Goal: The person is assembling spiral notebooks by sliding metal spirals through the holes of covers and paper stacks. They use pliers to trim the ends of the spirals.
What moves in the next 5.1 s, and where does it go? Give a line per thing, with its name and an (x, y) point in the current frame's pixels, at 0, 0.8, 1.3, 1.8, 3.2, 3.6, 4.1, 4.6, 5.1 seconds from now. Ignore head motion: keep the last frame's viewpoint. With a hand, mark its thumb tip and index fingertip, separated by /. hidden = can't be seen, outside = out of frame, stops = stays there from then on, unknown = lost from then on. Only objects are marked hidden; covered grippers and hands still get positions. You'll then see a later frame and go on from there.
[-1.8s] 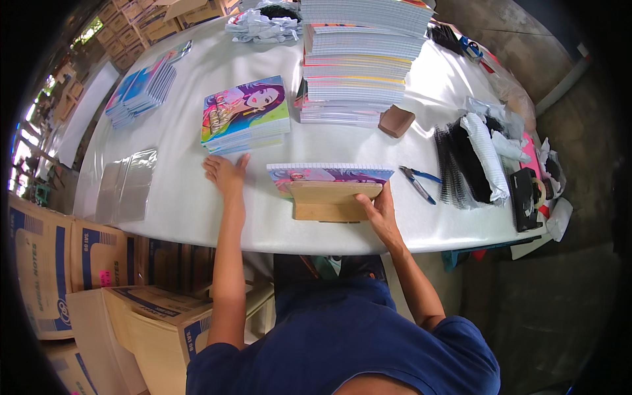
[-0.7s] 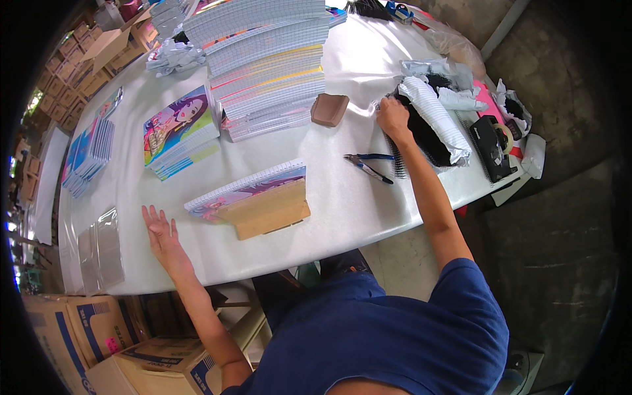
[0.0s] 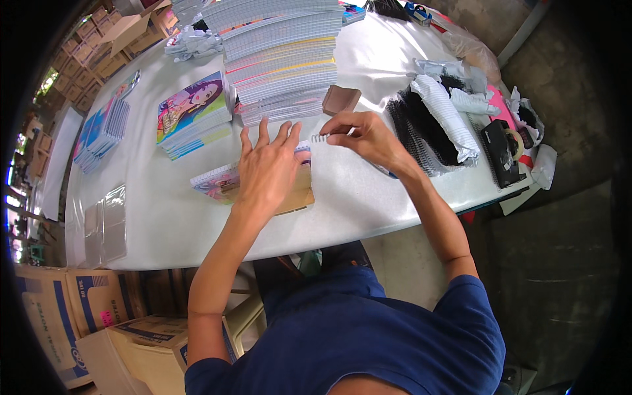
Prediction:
colorful Glam Girl notebook: (247, 175) (246, 180) (246, 184) (249, 191) (256, 178) stops
black metal spiral: (351, 138) (357, 149) (346, 161) (350, 176) (336, 163) (321, 166) (315, 166) (332, 166) (323, 160)
brown leather pad: (341, 101) (341, 101) (341, 101) (338, 107) (307, 150) (312, 155) (319, 161) (326, 166) (307, 136)
left hand: (301, 156)/(294, 124) (309, 161)/(308, 130) (319, 176)/(314, 144) (318, 196)/(319, 154) (299, 176)/(274, 118) (288, 172)/(284, 144) (283, 165)/(283, 138) (297, 183)/(300, 145) (286, 179)/(271, 123)
right hand: (328, 140)/(323, 135) (324, 157)/(323, 147) (340, 183)/(342, 172) (338, 121)/(343, 106) (312, 150)/(308, 149) (299, 167)/(294, 160) (292, 167)/(301, 163) (333, 186)/(314, 159) (316, 158)/(310, 143)

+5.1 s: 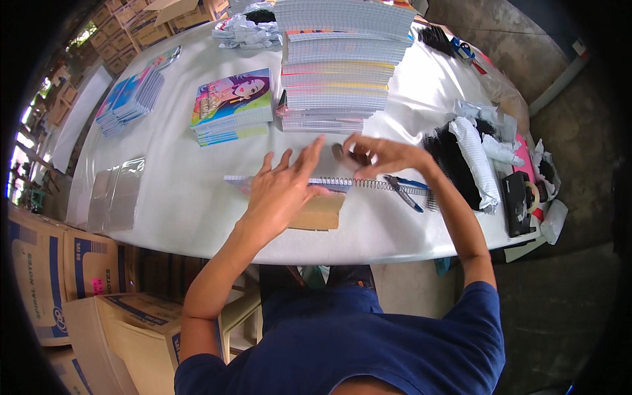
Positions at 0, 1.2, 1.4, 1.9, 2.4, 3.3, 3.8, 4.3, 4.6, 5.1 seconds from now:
colorful Glam Girl notebook: (286, 185) (291, 183) (291, 183) (290, 183) (295, 179) (244, 143) (291, 171) (285, 171) (265, 172) (198, 191)
black metal spiral: (363, 184) (327, 177) (321, 176) (293, 179) (288, 175) (249, 124) (332, 182) (325, 179) (282, 184) (183, 184)
brown leather pad: (350, 155) (308, 160) (304, 158) (291, 155) (285, 160) (338, 161) stops
blue-handled pliers: (404, 189) (404, 189) (404, 189) (404, 189) (404, 189) (388, 198) (380, 203) (340, 231) (328, 215) (375, 166)
left hand: (323, 193)/(322, 136) (297, 187)/(278, 122) (287, 186)/(264, 122) (268, 179)/(221, 137) (261, 174)/(217, 141) (153, 122)/(186, 93) (320, 210)/(318, 174) (311, 203)/(311, 168) (267, 201)/(263, 167) (178, 221)/(168, 193)
right hand: (354, 178)/(348, 161) (328, 137)/(318, 152) (305, 154)/(310, 160) (303, 127)/(297, 153) (282, 155)/(299, 162) (379, 180)/(383, 160) (380, 209)/(376, 188) (343, 235)/(338, 210) (341, 216)/(335, 200) (382, 173)/(386, 161)

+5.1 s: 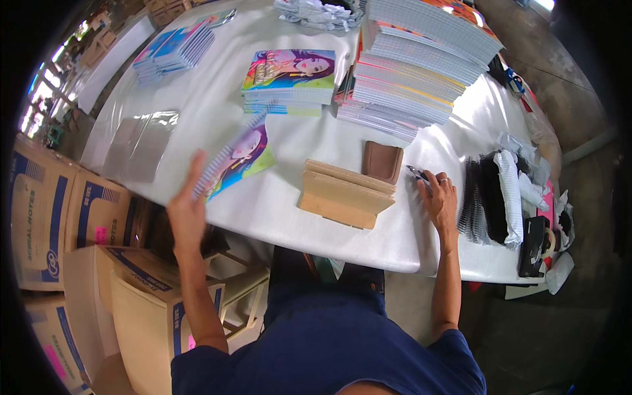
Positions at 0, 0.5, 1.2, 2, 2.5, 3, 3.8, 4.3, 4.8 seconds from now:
colorful Glam Girl notebook: (235, 160) (214, 173) stops
colorful Glam Girl notebook: (290, 69) (290, 69) (291, 74) (355, 148) (379, 170) (342, 188) stops
black metal spiral: (230, 150) (240, 167) (251, 173) stops
black metal spiral: hidden hidden hidden hidden hidden hidden (433, 196) (430, 205) (426, 208)
blue-handled pliers: (421, 177) (417, 174) (441, 179) stops
left hand: (206, 187)/(202, 155) (237, 202)/(236, 165) (290, 102)/(298, 76) (293, 127)/(300, 95) (339, 150)/(354, 128) (313, 204)/(307, 154) (387, 201)/(404, 151) (387, 199)/(402, 164) (396, 210)/(414, 172)
right hand: (421, 185)/(427, 173) (419, 182)/(426, 169) (368, 140)/(367, 136) (408, 182)/(407, 164) (398, 205)/(400, 194) (404, 202)/(406, 179) (417, 189)/(413, 182) (411, 191)/(405, 191) (408, 203)/(409, 200)

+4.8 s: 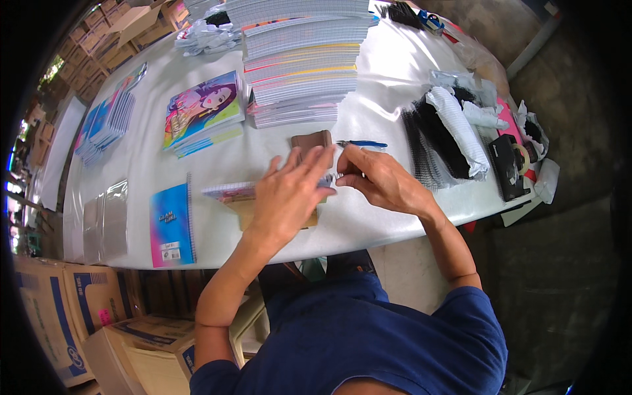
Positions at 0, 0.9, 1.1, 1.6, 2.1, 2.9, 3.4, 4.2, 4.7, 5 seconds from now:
colorful Glam Girl notebook: (265, 192) (261, 192) (264, 191) (263, 188) (260, 188) (266, 192) (262, 186) (262, 186) (184, 178) (246, 177)
black metal spiral: (360, 178) (346, 196) (349, 184) (346, 182) (336, 185) (311, 177) (281, 177) (269, 176) (197, 150) (289, 178)
brown leather pad: (311, 146) (326, 157) (335, 171) (328, 170) (310, 173) (284, 160) (259, 160) (238, 159) (292, 160) (292, 160)
blue-handled pliers: (360, 144) (360, 144) (360, 144) (360, 144) (360, 144) (360, 144) (360, 144) (360, 144) (358, 147) (354, 166)
left hand: (333, 191)/(334, 148) (339, 211)/(348, 162) (318, 188)/(306, 130) (318, 192)/(305, 128) (305, 194)/(286, 128) (273, 191)/(246, 129) (245, 183)/(194, 147) (223, 182)/(214, 156) (128, 193)/(131, 144) (281, 213)/(273, 175)
right hand: (339, 180)/(341, 177) (332, 182)/(320, 161) (363, 175)/(335, 167) (347, 164)/(329, 163) (337, 167)/(319, 168) (298, 157)/(290, 163) (279, 143)/(266, 156) (243, 151)/(246, 158) (352, 164)/(356, 140) (353, 178)/(350, 158)

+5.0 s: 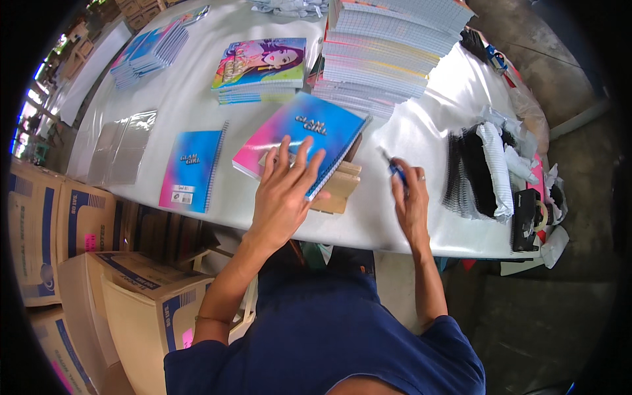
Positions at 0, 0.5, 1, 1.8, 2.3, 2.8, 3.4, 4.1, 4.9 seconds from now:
colorful Glam Girl notebook: (301, 141) (298, 136) (285, 124) (189, 172) stops
colorful Glam Girl notebook: (260, 62) (260, 62) (260, 62) (260, 62) (259, 63) (268, 89) (326, 162) (341, 164) (323, 165)
black metal spiral: (340, 158) (341, 147) (288, 108) (214, 168) hidden hidden (215, 166) stops
black metal spiral: hidden hidden hidden hidden hidden hidden hidden (447, 182) (427, 153)
blue-handled pliers: (396, 169) (344, 209) (404, 151) stops
left hand: (317, 190)/(324, 150) (314, 180)/(329, 144) (214, 128)/(227, 81) (201, 182)/(201, 162) (263, 89)/(267, 63) (233, 102)/(206, 85) (283, 155)/(279, 115) (355, 175)/(357, 108) (375, 177)/(391, 142)
right hand: (392, 179)/(396, 160) (347, 215)/(339, 203) (356, 164)/(374, 106) (289, 217)/(280, 200) (311, 146)/(308, 144) (304, 96)/(305, 86) (351, 194)/(366, 170) (452, 148)/(456, 147) (431, 160)/(427, 153)

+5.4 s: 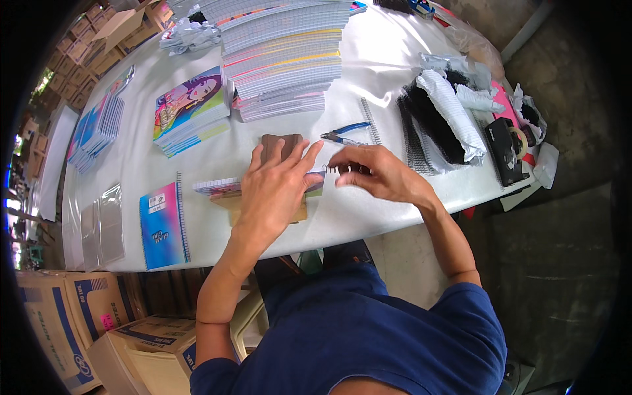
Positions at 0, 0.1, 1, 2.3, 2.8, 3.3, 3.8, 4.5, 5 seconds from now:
black metal spiral: (354, 169) (354, 172) (351, 173) (322, 169) (310, 168) (298, 159) (296, 167) (280, 173) (274, 168)
brown leather pad: (281, 147) (281, 147) (323, 159) (278, 162) (269, 156) (290, 191) (287, 155) (262, 163) (242, 157)
left hand: (315, 180)/(321, 141) (321, 181)/(324, 139) (316, 186)/(295, 119) (266, 185)/(240, 125) (254, 183)/(215, 128) (252, 183)/(237, 144) (250, 180)/(197, 134) (238, 181)/(186, 154) (222, 181)/(183, 159)
right hand: (338, 175)/(339, 170) (337, 173)/(340, 172) (338, 162)/(322, 156) (298, 142)/(285, 150) (280, 146)/(275, 151) (317, 214)/(279, 196) (296, 160)/(286, 150) (274, 152)/(271, 157) (246, 155)/(249, 157)

